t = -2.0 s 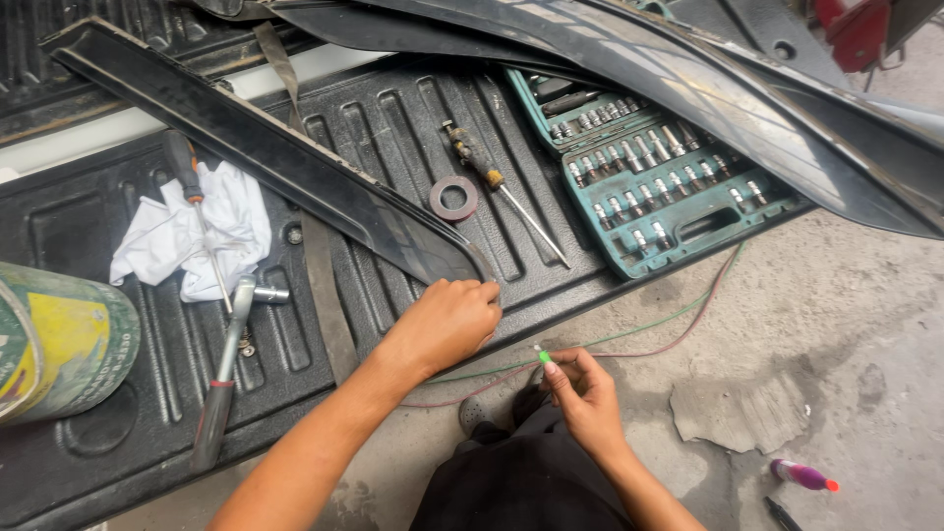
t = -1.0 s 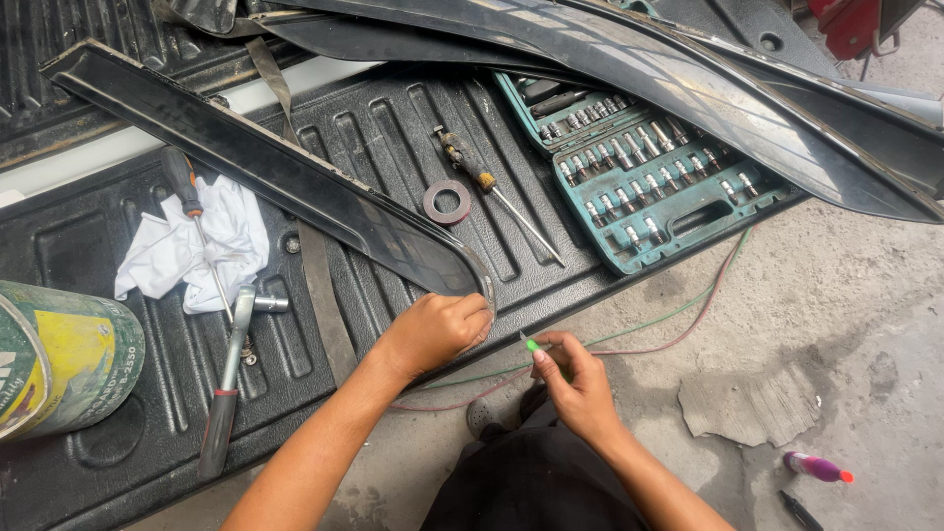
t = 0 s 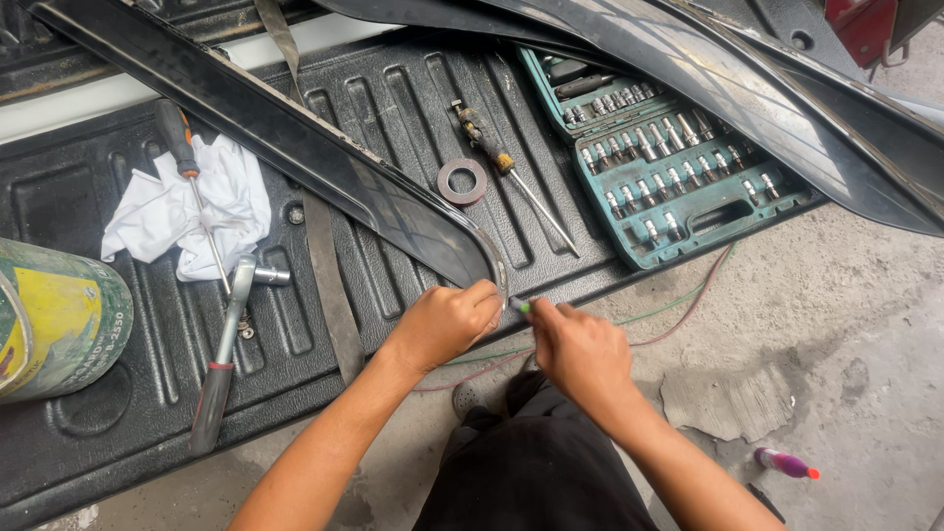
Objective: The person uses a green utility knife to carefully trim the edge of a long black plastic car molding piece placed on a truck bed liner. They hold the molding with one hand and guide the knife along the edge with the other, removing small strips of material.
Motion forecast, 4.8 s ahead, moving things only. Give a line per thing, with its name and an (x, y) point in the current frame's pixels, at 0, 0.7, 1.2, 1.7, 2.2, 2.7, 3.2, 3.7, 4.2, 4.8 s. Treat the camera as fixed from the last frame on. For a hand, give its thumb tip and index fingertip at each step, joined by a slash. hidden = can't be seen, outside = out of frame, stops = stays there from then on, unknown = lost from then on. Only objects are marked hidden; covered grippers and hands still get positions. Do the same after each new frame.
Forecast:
green utility knife: (527, 310) (522, 321) (524, 315) (527, 303) (545, 298) (539, 298) (541, 297) (540, 298) (540, 298) (516, 301)
left hand: (497, 310)/(490, 306) (502, 314)/(491, 307) (502, 315)/(496, 304) (500, 311)/(493, 303) (486, 303)/(489, 297) (502, 316)/(491, 302) (501, 304)/(487, 298) (484, 287)/(480, 262) (480, 286)/(482, 267) (489, 287)/(484, 275)
right hand: (532, 316)/(533, 310) (523, 328)/(526, 321) (526, 321)/(529, 314) (530, 311)/(533, 304) (536, 297)/(540, 288) (531, 297)/(536, 293) (532, 295)/(534, 285) (531, 297)/(535, 287) (529, 300)/(531, 287) (522, 309)/(521, 301)

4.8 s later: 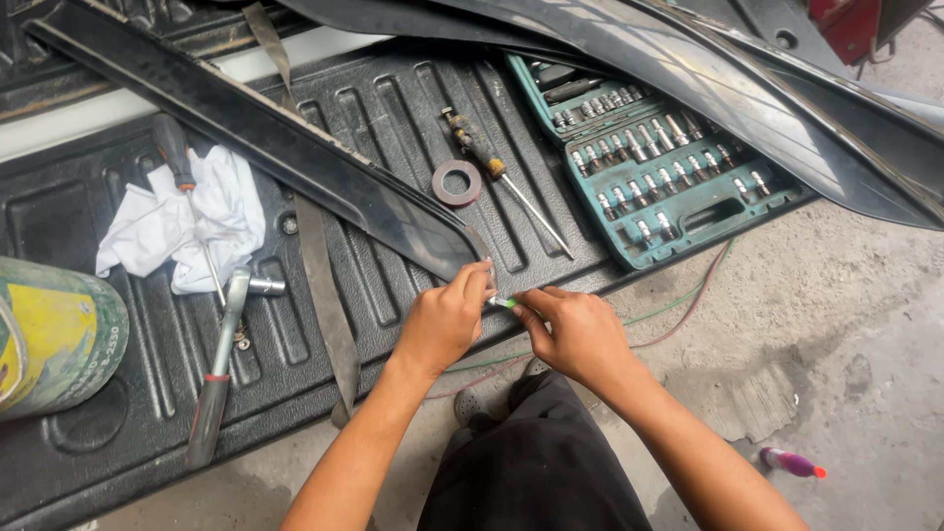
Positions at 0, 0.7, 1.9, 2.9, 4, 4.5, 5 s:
green utility knife: (513, 305) (520, 316) (529, 315) (558, 297) (544, 310) stops
left hand: (486, 292)/(480, 280) (490, 301)/(483, 291) (496, 295)/(488, 287) (500, 294)/(493, 275) stops
right hand: (519, 313)/(518, 305) (522, 324)/(522, 313) (523, 319)/(525, 311) (544, 301)/(545, 287) (528, 313)/(534, 303) stops

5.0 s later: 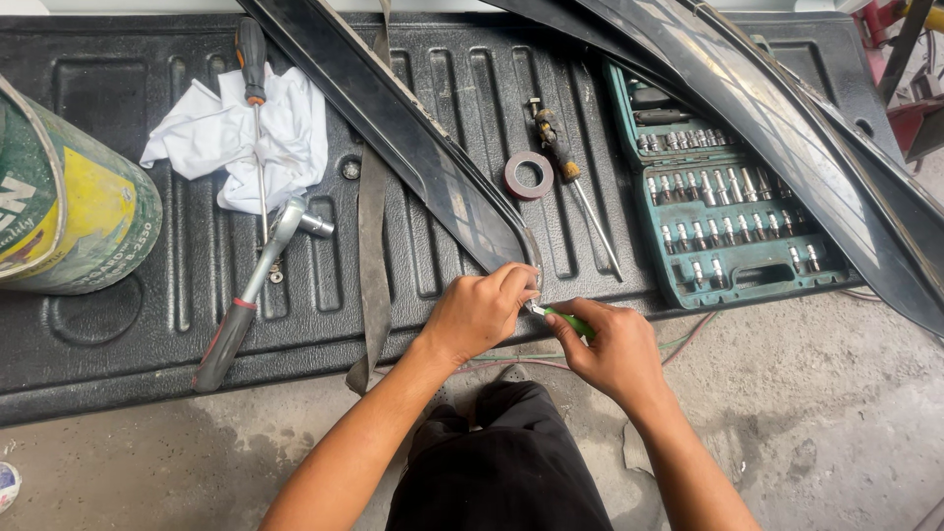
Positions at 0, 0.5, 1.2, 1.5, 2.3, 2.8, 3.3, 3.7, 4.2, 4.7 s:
green utility knife: (562, 319) (555, 313) (570, 311) (531, 292) (535, 292) (625, 298) (644, 381) (586, 368) (545, 344) (554, 345)
long black plastic car molding: (361, 91) (361, 89) (357, 90) (383, 154) (326, 68) (340, 76) (341, 78) (338, 82) (362, 106) (369, 122)
left hand: (534, 292)/(525, 280) (532, 289)/(526, 277) (524, 285)/(520, 275) (504, 279)/(503, 266) (515, 281)/(524, 264) (519, 295)/(525, 280) (525, 308)/(523, 277) (522, 318)/(512, 284) (484, 329)/(485, 317) (440, 350)/(437, 348)
right hand: (548, 319)/(556, 312) (551, 314)/(560, 305) (530, 314)/(546, 298) (497, 304)/(508, 297) (528, 300)/(535, 293) (597, 298)/(601, 298) (625, 373)/(621, 369) (565, 374)/(576, 367) (532, 358)/(527, 337) (544, 356)/(527, 330)

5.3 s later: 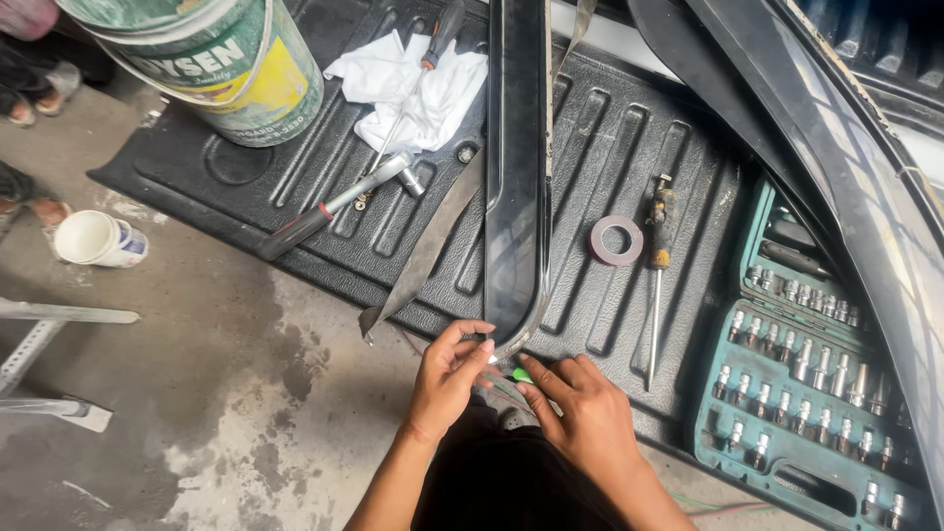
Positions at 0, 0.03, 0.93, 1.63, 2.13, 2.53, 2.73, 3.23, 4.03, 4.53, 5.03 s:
green utility knife: (525, 376) (525, 378) (555, 381) (557, 378) (557, 378) (559, 378) (559, 377) (591, 366) (550, 393) (551, 386) (563, 372)
left hand: (490, 344)/(493, 330) (491, 345)/(495, 332) (534, 360)/(527, 349) (531, 362)/(514, 368) (528, 363)/(503, 372) (528, 365)/(497, 375) (527, 365)/(494, 376) (522, 365)/(492, 377) (521, 358)/(514, 358) stops
right hand: (521, 388)/(523, 355) (522, 389)/(524, 356) (550, 388)/(562, 368) (550, 385)/(561, 363) (552, 386)/(562, 360) (552, 383)/(561, 358) (552, 384)/(563, 360) (587, 367)/(595, 344) (557, 405)/(554, 374) (558, 399)/(556, 370) (565, 383)/(570, 359)

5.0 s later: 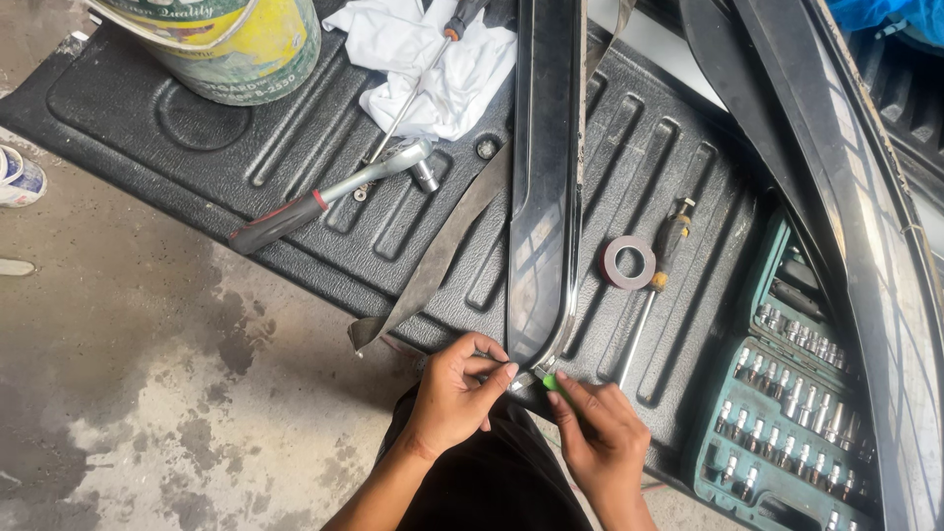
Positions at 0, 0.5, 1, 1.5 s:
green utility knife: (552, 383) (550, 405) stops
right hand: (553, 396)/(561, 371) (543, 410)/(549, 386) stops

